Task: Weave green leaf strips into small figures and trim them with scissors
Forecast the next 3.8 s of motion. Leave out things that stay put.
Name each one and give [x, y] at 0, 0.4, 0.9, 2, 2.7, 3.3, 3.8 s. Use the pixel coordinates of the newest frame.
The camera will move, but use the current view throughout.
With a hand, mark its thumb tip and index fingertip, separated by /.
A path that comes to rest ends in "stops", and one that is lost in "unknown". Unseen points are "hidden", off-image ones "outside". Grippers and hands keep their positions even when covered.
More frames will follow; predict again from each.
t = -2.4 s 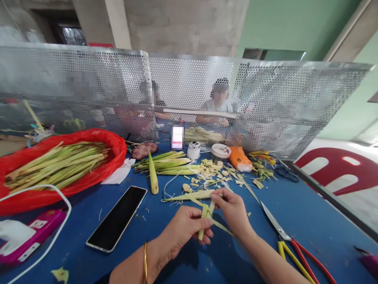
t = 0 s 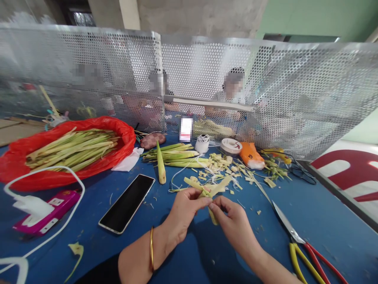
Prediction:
woven green leaf strips: [207, 195] [206, 193] [206, 196] [216, 224] [221, 236] [213, 210] [212, 204]
left hand: [214, 199]/[210, 197] [212, 198]/[208, 197] [214, 198]/[212, 200] [223, 211]/[214, 231] [230, 237]/[232, 252] [220, 200]/[223, 216] [217, 198]/[217, 208]
right hand: [210, 202]/[216, 216] [206, 204]/[211, 218] [215, 193]/[215, 203] [215, 198]/[212, 199] [214, 200]/[220, 212] [215, 196]/[216, 205] [218, 188]/[212, 194]

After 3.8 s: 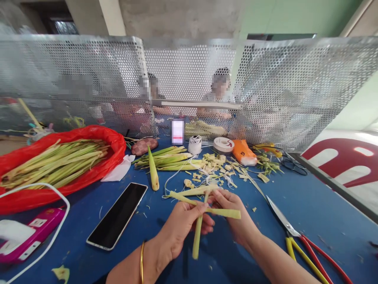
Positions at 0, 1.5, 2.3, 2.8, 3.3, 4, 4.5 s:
woven green leaf strips: [205, 207] [201, 201] [203, 207] [206, 219] [210, 233] [201, 206] [199, 205]
left hand: [210, 200]/[211, 211] [206, 203]/[205, 198] [203, 198]/[209, 205] [213, 217]/[213, 223] [216, 227]/[215, 244] [202, 192]/[208, 206] [206, 201]/[204, 202]
right hand: [210, 190]/[205, 196] [202, 209]/[205, 226] [210, 194]/[210, 203] [208, 197]/[214, 210] [202, 211]/[205, 221] [222, 193]/[220, 199] [202, 214]/[209, 232]

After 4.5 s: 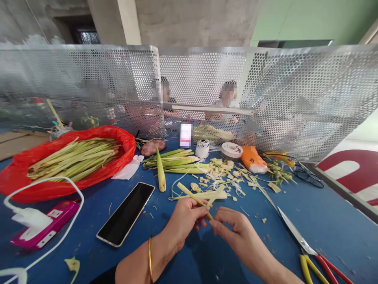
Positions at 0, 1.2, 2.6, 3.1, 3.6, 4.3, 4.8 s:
woven green leaf strips: [207, 209] [206, 206] [208, 207] [213, 218] [214, 219] [209, 209] [207, 208]
left hand: [214, 206]/[211, 207] [210, 200]/[210, 203] [215, 205]/[213, 201] [220, 213]/[218, 217] [219, 213]/[216, 214] [214, 204]/[213, 207] [207, 207]/[209, 204]
right hand: [210, 219]/[217, 238] [219, 206]/[224, 219] [215, 213]/[214, 218] [218, 201]/[216, 207] [217, 203]/[217, 212] [210, 209]/[204, 217] [213, 211]/[212, 224]

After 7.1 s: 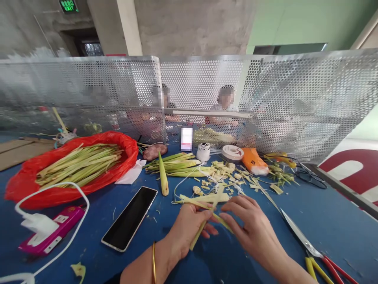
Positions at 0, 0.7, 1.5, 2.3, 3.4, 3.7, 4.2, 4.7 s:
woven green leaf strips: [211, 212] [212, 216] [211, 210] [220, 216] [218, 215] [219, 214] [216, 208] [214, 209]
left hand: [216, 209]/[217, 210] [218, 210]/[221, 224] [217, 206]/[218, 213] [222, 214]/[224, 211] [225, 221]/[227, 223] [228, 221]/[230, 227] [222, 213]/[218, 206] [216, 212]/[220, 210]
right hand: [223, 212]/[222, 217] [222, 225]/[214, 232] [222, 227]/[210, 223] [223, 211]/[230, 225] [227, 215]/[220, 221] [225, 211]/[227, 220] [223, 209]/[225, 219] [227, 209]/[220, 209]

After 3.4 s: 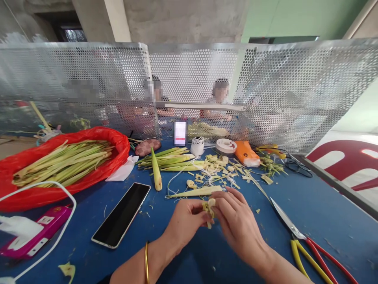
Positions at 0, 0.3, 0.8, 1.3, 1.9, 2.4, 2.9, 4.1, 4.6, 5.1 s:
woven green leaf strips: [209, 208] [211, 206] [208, 201] [206, 202] [210, 205] [212, 210] [220, 228] [214, 215] [198, 199] [204, 200]
left hand: [216, 214]/[218, 215] [219, 213]/[221, 219] [213, 205]/[210, 199] [208, 206]/[212, 203] [210, 208]/[214, 202] [207, 213]/[219, 211] [214, 232]/[212, 244] [223, 220]/[225, 224] [206, 195]/[207, 203] [213, 203]/[213, 209]
right hand: [218, 207]/[212, 214] [217, 203]/[218, 213] [214, 201]/[217, 211] [218, 202]/[211, 202] [216, 201]/[215, 199] [216, 203]/[212, 200] [220, 200]/[222, 208] [215, 199]/[219, 207] [199, 222]/[199, 222] [207, 220]/[209, 234]

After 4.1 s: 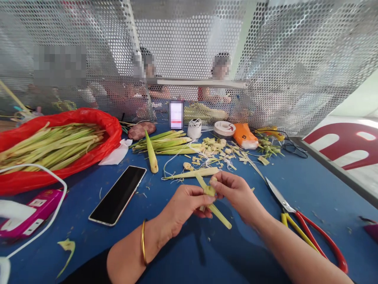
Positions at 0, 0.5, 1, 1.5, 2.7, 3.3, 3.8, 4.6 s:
woven green leaf strips: [209, 194] [193, 179] [199, 180] [193, 176] [205, 193] [207, 202] [212, 211] [212, 206]
left hand: [218, 198]/[219, 201] [201, 176]/[202, 183] [208, 183]/[208, 188] [199, 175]/[200, 178] [210, 183]/[213, 189] [216, 201]/[216, 206] [220, 207]/[219, 221] [220, 197]/[216, 209]
right hand: [210, 179]/[214, 186] [194, 201]/[193, 201] [201, 199]/[203, 211] [193, 208]/[196, 221] [212, 175]/[213, 184] [212, 178]/[218, 189] [206, 191]/[209, 200] [207, 191]/[208, 197]

